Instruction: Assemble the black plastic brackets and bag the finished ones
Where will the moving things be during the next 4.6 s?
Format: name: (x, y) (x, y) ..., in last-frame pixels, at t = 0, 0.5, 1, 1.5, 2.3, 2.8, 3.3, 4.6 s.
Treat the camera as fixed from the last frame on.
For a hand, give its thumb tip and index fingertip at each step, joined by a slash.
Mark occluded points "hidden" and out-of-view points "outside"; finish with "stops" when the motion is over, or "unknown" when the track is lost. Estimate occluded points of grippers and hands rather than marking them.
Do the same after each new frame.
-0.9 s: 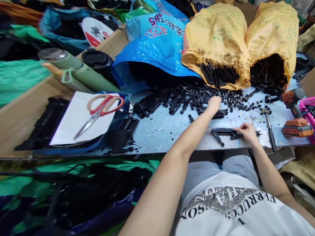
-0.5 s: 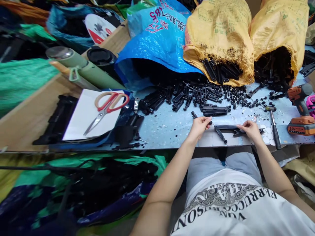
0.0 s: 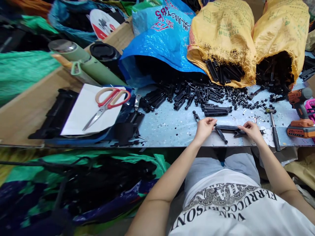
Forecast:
black plastic hinged bracket: (230, 130) (225, 128) (225, 130) (225, 132) (233, 130) (236, 137) (231, 124) (229, 124)
small hammer with black grip: (274, 128) (274, 128) (274, 128) (274, 128) (274, 128) (274, 128) (274, 124) (276, 122)
left hand: (217, 120)/(216, 121) (216, 120)/(217, 125) (217, 118)/(218, 121) (223, 135)/(220, 138) (226, 135)/(225, 133) (231, 129)/(228, 133) (224, 120)/(218, 123) (221, 123)/(219, 120)
right hand: (239, 126)/(244, 129) (227, 125)/(229, 127) (224, 124)/(225, 126) (221, 130)/(215, 123) (238, 137)/(239, 122) (246, 139)/(251, 138) (267, 121)/(274, 118) (276, 124)/(276, 130)

